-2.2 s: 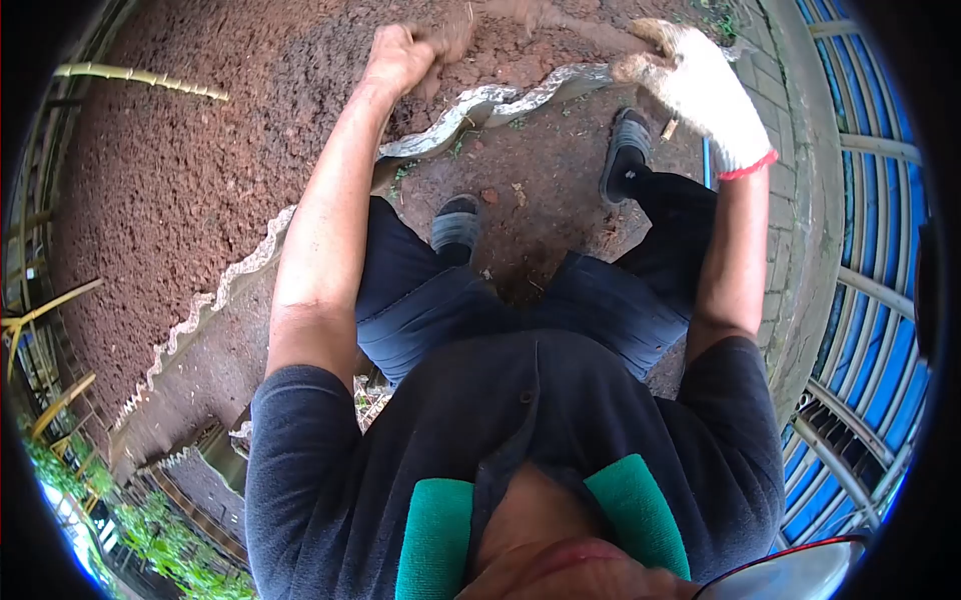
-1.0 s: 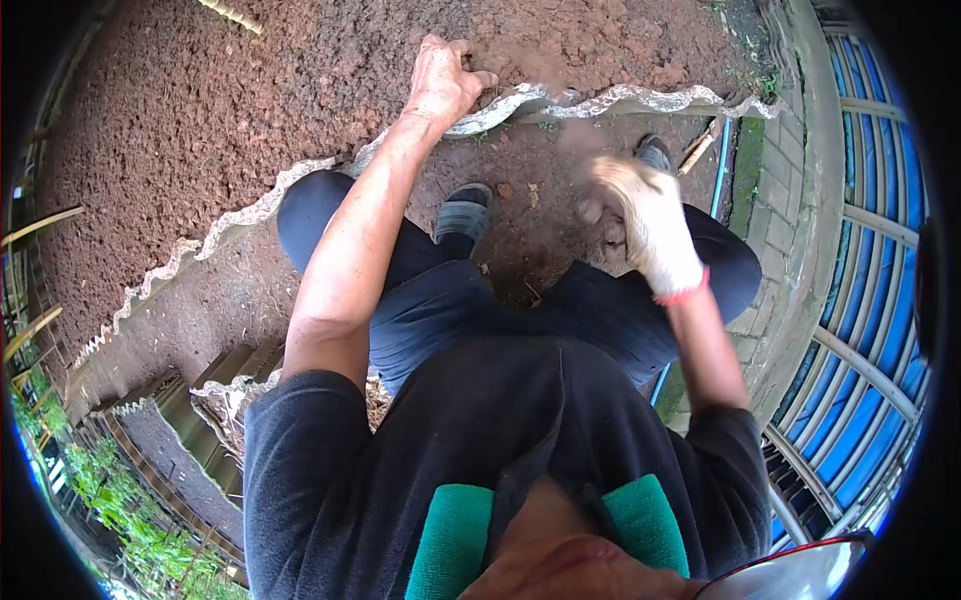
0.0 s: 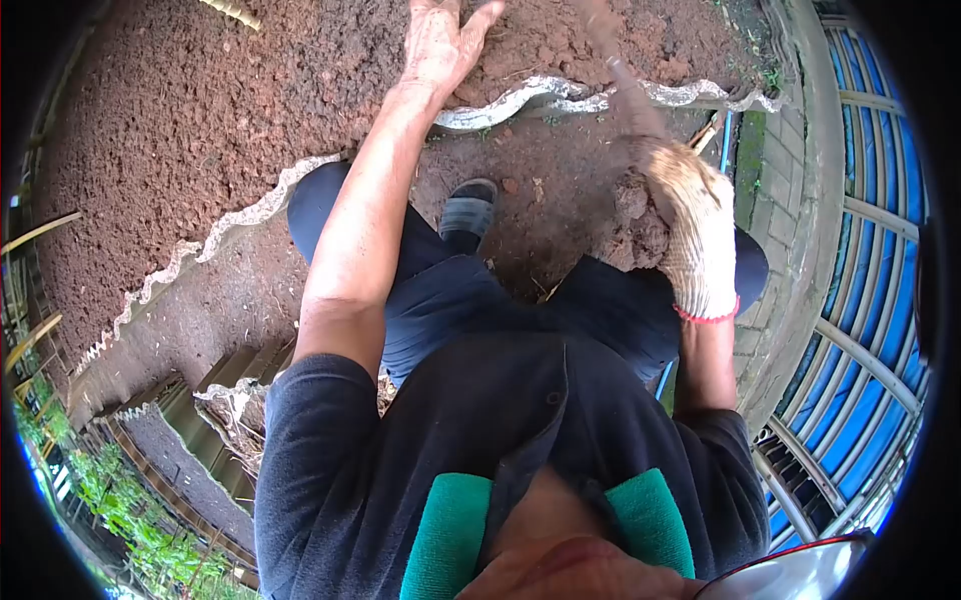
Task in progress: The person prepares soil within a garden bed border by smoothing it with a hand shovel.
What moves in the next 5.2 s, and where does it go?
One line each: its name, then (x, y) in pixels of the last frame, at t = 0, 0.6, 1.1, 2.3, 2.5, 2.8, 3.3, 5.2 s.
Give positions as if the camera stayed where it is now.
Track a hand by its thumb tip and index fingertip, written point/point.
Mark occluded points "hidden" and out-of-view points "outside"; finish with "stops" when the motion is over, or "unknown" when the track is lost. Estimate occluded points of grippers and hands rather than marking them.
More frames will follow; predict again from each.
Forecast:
muddy hand shovel: (623, 82) (576, 104) (558, 73) (630, 26) hidden hidden hidden outside
left hand: (485, 20)/outside (495, 79)/(491, 32) (506, 61)/(489, 42) (607, 60)/(604, 33) outside (419, 60)/(391, 45) (443, 72)/(448, 49) (478, 1)/outside
right hand: (644, 162)/(633, 148) (613, 157)/(643, 156) (590, 100)/(613, 91) outside unknown

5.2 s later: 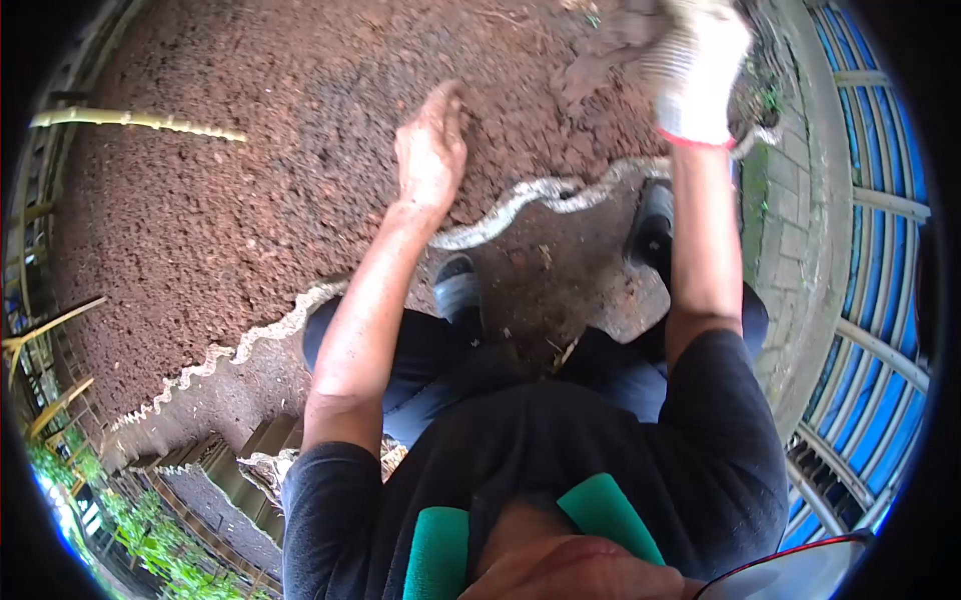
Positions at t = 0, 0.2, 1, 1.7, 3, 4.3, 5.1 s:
muddy hand shovel: (613, 49) (567, 63) (543, 35) outside hidden hidden hidden
left hand: (453, 106)/(456, 87) (499, 130)/(475, 88) (481, 145)/(474, 118) (273, 248)/(245, 236) (275, 268)/(244, 252) unknown
right hand: outside (573, 1)/(573, 3) outside outside outside unknown

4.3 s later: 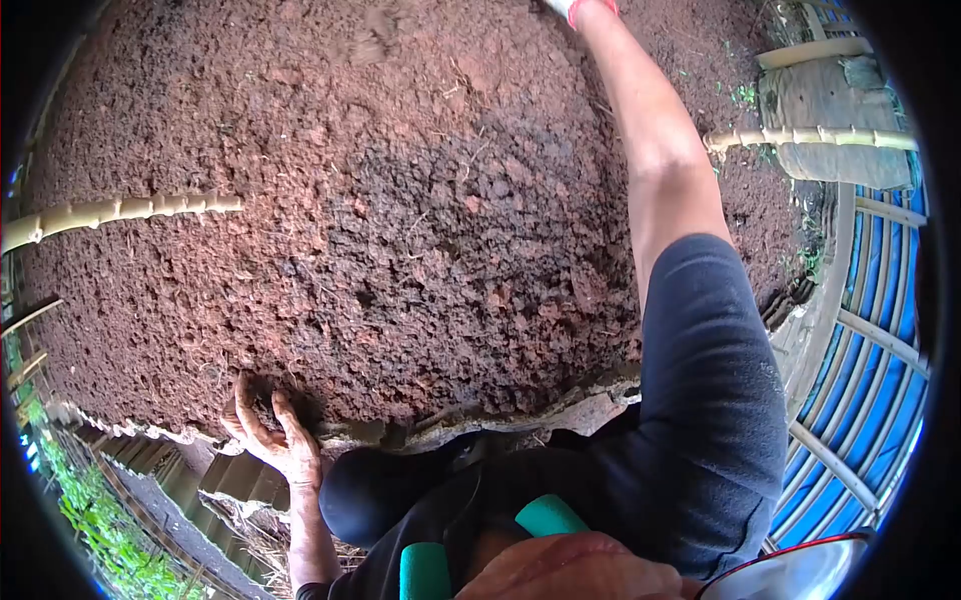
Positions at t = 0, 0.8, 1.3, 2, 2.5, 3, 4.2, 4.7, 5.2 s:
muddy hand shovel: hidden hidden hidden hidden (709, 448) hidden hidden (753, 295) (790, 285)

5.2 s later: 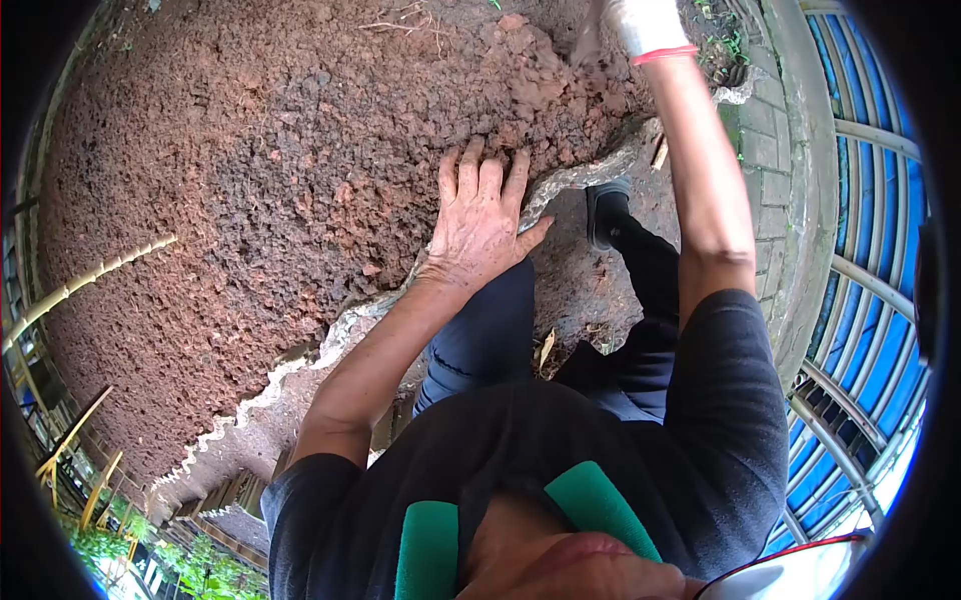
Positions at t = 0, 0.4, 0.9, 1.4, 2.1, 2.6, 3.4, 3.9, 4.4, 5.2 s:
muddy hand shovel: (589, 33) (547, 38) (496, 32) (454, 30) (560, 48) (660, 153) (749, 155) (721, 141) (786, 135) (573, 123)
thin dry twigs: (402, 26) (402, 26) (402, 26) (402, 26) hidden hidden (396, 48) hidden hidden hidden
left hand: (547, 220)/(523, 151) (545, 221)/(521, 154) (544, 220)/(522, 154) (543, 220)/(520, 154) (533, 187)/(508, 146) (377, 15)/(377, 14) (407, 129)/(409, 124) unknown
right hand: outside outside outside outside (602, 11)/outside (697, 163)/(704, 122) (712, 122)/(727, 111) (683, 105)/(698, 96) (800, 116)/(794, 101) (626, 5)/(611, 4)

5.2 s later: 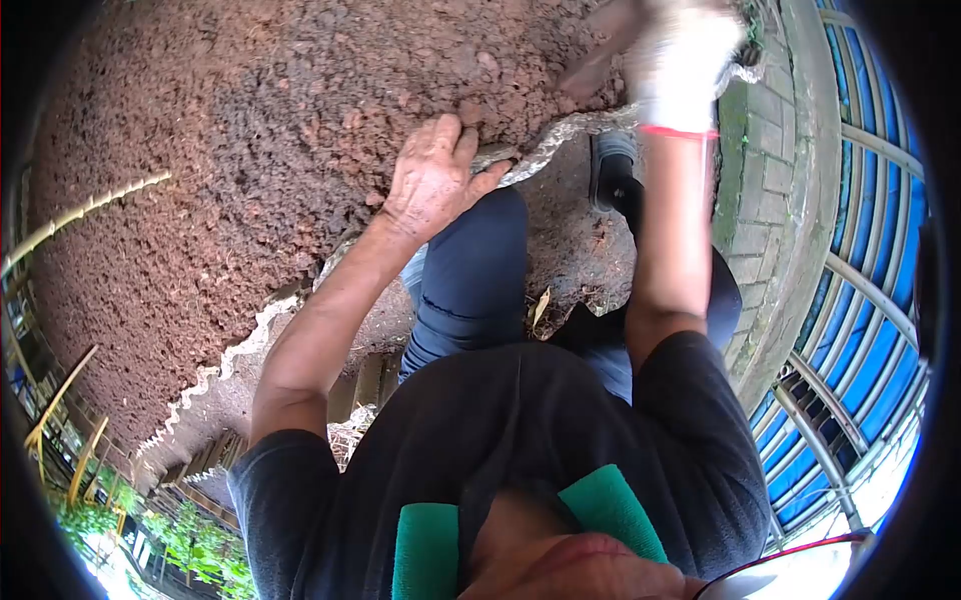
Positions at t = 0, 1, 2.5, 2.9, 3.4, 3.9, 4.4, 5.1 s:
muddy hand shovel: (604, 52) (641, 18) outside (591, 86) (582, 67) (504, 58) (309, 183) (309, 231)
knife with pale wooden handle: (673, 115) (673, 115) (673, 115) (673, 115) (685, 101) (751, 241) (331, 321) (320, 223)
left hand: (499, 171)/(474, 131) (498, 170)/(477, 128) (493, 166)/(469, 123) (567, 61)/(575, 74) (590, 84)/(578, 85) (495, 25)/(539, 33) (271, 168)/(293, 151) (267, 206)/(289, 186)

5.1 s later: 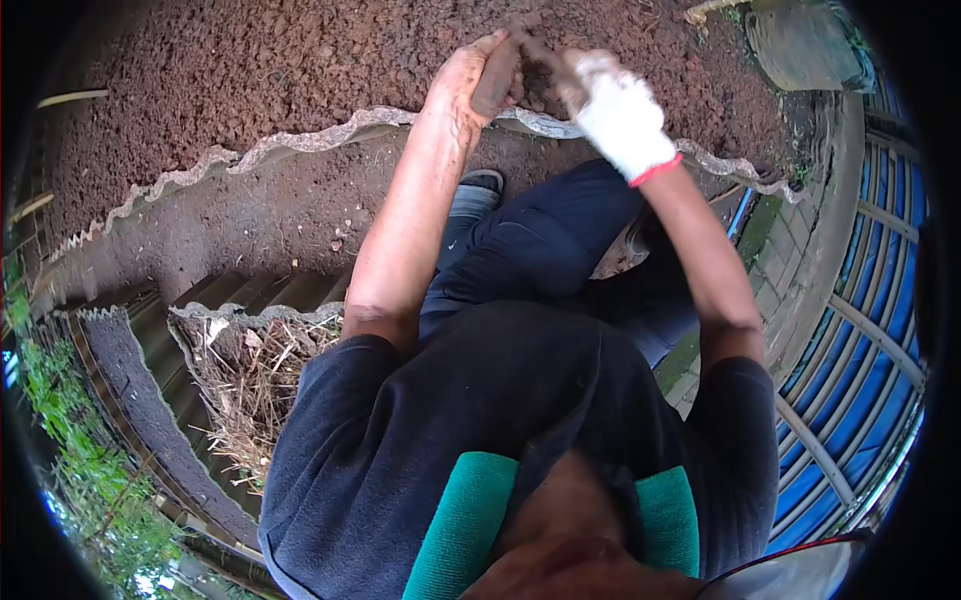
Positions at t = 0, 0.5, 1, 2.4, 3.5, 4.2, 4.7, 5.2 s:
muddy hand shovel: (499, 72) (519, 70) (534, 72) (545, 74) (550, 63) (555, 72) (553, 71) (568, 102)
knife with pale wooden handle: (550, 63) (540, 116) (568, 121) (606, 65) (585, 105) (613, 113) (598, 123) (623, 86)
left hand: (497, 28)/(514, 34) (516, 47)/(524, 53) (531, 49)/(549, 55) (530, 45)/(545, 53) (541, 41)/(548, 51) (544, 50)/(556, 58) (541, 47)/(552, 57) (586, 87)/(586, 87)
right hand: (555, 96)/(557, 61) (557, 126)/(555, 89) (577, 125)/(582, 104) (599, 85)/(606, 66) (581, 115)/(584, 93) (608, 123)/(613, 102) (595, 136)/(600, 107) (620, 101)/(621, 87)

